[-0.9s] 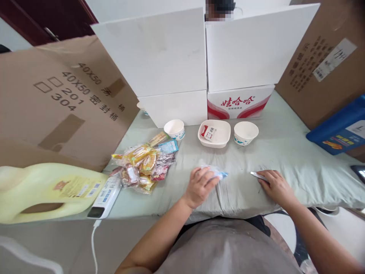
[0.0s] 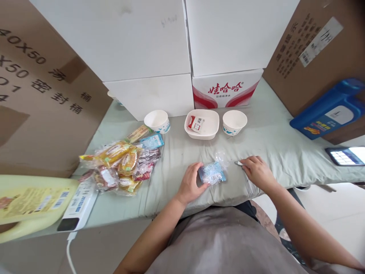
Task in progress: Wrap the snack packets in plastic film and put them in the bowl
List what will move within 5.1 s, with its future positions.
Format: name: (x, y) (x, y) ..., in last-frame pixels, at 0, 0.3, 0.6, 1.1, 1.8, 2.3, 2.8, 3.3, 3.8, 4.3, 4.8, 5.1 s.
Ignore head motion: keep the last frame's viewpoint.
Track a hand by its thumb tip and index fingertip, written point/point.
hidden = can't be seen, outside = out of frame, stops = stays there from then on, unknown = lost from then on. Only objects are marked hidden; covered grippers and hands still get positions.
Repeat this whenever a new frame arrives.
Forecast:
clear plastic film: (213, 170) (213, 174) (207, 170) (207, 170) (202, 184) (200, 181) (206, 177) (209, 181) (211, 182) (211, 180) (206, 182) (204, 184)
blue snack packet: (212, 173) (212, 173) (205, 170) (205, 169) (211, 189) (200, 137) (207, 122) stops
white pen-shaped cutter: (249, 167) (256, 169) stops
left hand: (208, 182)/(203, 164) (205, 182)/(210, 180) (173, 173)/(170, 172) (198, 174)/(201, 165) (209, 195)/(206, 192) (194, 140)/(188, 137) (191, 170)/(191, 162) (190, 200)/(193, 205) (186, 206)/(188, 210) (184, 205)/(185, 206) (183, 187)/(181, 184) (179, 192)/(178, 185)
right hand: (244, 165)/(240, 162) (220, 171)/(219, 156) (238, 161)/(236, 158) (215, 179)/(210, 173) (221, 177)/(219, 164) (217, 183)/(218, 163) (224, 183)/(224, 166) (230, 186)/(228, 171) (225, 182)/(220, 178) (225, 168)/(220, 158) (236, 192)/(238, 187) (236, 186)/(231, 176)

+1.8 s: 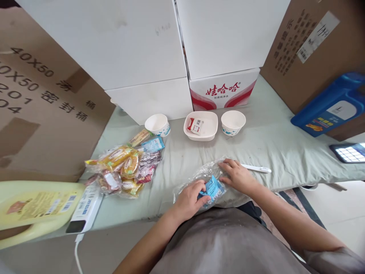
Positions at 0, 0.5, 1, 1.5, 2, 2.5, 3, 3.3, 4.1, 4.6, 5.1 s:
clear plastic film: (202, 185) (201, 182) (207, 178) (209, 181) (211, 182) (211, 180) (205, 183) (204, 184) (201, 176) (203, 174) (196, 177)
blue snack packet: (212, 190) (199, 139) (206, 123) stops
left hand: (209, 196)/(206, 192) (192, 141)/(187, 139) (192, 171)/(191, 163) (191, 201)/(194, 206) (187, 207)/(188, 211) (184, 206)/(185, 207) (183, 189)/(181, 185) (179, 193)/(179, 186) (176, 174)/(177, 169) (202, 188)/(203, 173) (176, 167)/(175, 165)
right hand: (221, 177)/(219, 165) (218, 183)/(218, 164) (224, 184)/(224, 167) (231, 187)/(228, 172) (225, 182)/(219, 178) (224, 169)/(220, 158) (236, 192)/(238, 187) (235, 186)/(230, 176) (225, 164)/(222, 157) (218, 175)/(215, 160) (215, 189)/(211, 169)

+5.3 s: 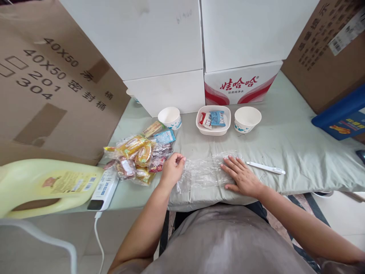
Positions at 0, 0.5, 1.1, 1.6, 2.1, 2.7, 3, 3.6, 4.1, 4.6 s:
clear plastic film: (204, 172) (204, 177) (207, 173) (206, 174) (206, 172) (221, 183) (225, 177) (224, 167) (223, 169) (222, 165)
left hand: (184, 158)/(184, 160) (180, 171)/(182, 172) (193, 199)/(193, 193) (175, 182)/(175, 181) (201, 184)/(202, 172) (225, 197)/(226, 187) (226, 207)/(233, 193) (221, 192)/(226, 180) (220, 178)/(223, 172) (220, 166)/(223, 165)
right hand: (225, 186)/(221, 166) (225, 186)/(221, 166) (236, 189)/(229, 176) (237, 173)/(233, 174) (218, 181)/(215, 167) (243, 201)/(235, 201) (243, 201)/(234, 202) (223, 154)/(222, 148) (221, 154)/(216, 152) (223, 174)/(222, 167)

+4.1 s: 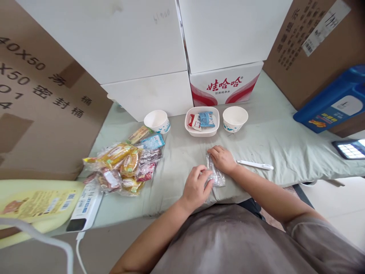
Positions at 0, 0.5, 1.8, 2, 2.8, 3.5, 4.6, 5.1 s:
clear plastic film: (215, 170) (213, 166) (211, 159) (212, 158) (231, 117) hidden hidden hidden
yellow snack packet: (115, 155) (115, 155) (115, 155) (115, 155) (115, 155) (115, 155) (210, 165) (204, 158)
clear plastic film: (114, 155) (114, 155) (114, 155) (114, 155) (114, 155) (114, 155) (212, 167) (209, 162)
white pen-shaped cutter: (255, 164) (255, 164) (255, 164) (255, 164) (255, 164) (255, 164) (237, 165) (260, 158)
left hand: (212, 180)/(214, 173) (212, 168)/(214, 166) (209, 165)/(210, 157) (211, 165)/(215, 158) (207, 161)/(207, 163) (178, 157)/(181, 154) (211, 158)/(216, 165) (207, 171)/(207, 159)
right hand: (212, 155)/(207, 153) (215, 176)/(213, 168) (212, 151)/(212, 151) (212, 151)/(212, 151) (232, 115)/(228, 113) (233, 121)/(231, 120) (231, 169)/(224, 161) (231, 169)/(226, 159)

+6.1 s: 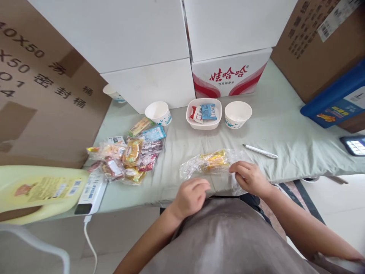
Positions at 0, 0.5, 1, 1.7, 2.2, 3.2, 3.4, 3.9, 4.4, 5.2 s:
yellow snack packet: (213, 161) (211, 157) (212, 143) (200, 121) stops
clear plastic film: (210, 164) (212, 158) (207, 166) (210, 168) (214, 172) (208, 168) (206, 160) (208, 160) (206, 158) (205, 159)
left hand: (200, 187)/(210, 187) (199, 161)/(202, 157) (195, 182)/(198, 184) (197, 182)/(198, 179) (207, 162)/(209, 155) (179, 184)/(173, 186) (178, 169)/(170, 161) (179, 162)/(176, 155) (179, 160)/(181, 151) (190, 169)/(185, 153)
right hand: (239, 172)/(229, 173) (221, 159)/(220, 146) (218, 144)/(212, 136) (204, 167)/(198, 154) (211, 178)/(206, 159) (236, 185)/(231, 184) (238, 168)/(234, 169) (238, 156)/(236, 156) (232, 147)/(233, 146) (225, 166)/(228, 149)

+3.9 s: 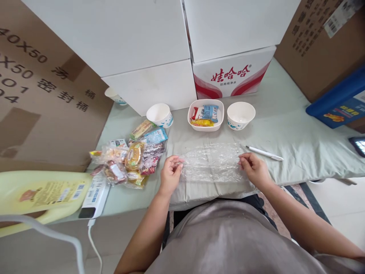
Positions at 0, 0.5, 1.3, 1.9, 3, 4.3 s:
clear plastic film: (211, 163) (209, 161) (208, 162) (210, 158) (209, 156) (216, 163)
left hand: (181, 164)/(178, 157) (181, 162)/(183, 153) (193, 172)/(187, 155) (178, 173)/(182, 171) (198, 167)/(196, 151) (204, 172)/(207, 159)
right hand: (241, 158)/(239, 158) (236, 149)/(236, 147) (229, 168)/(231, 150) (246, 170)/(243, 169) (224, 174)/(223, 153) (213, 155)/(209, 148)

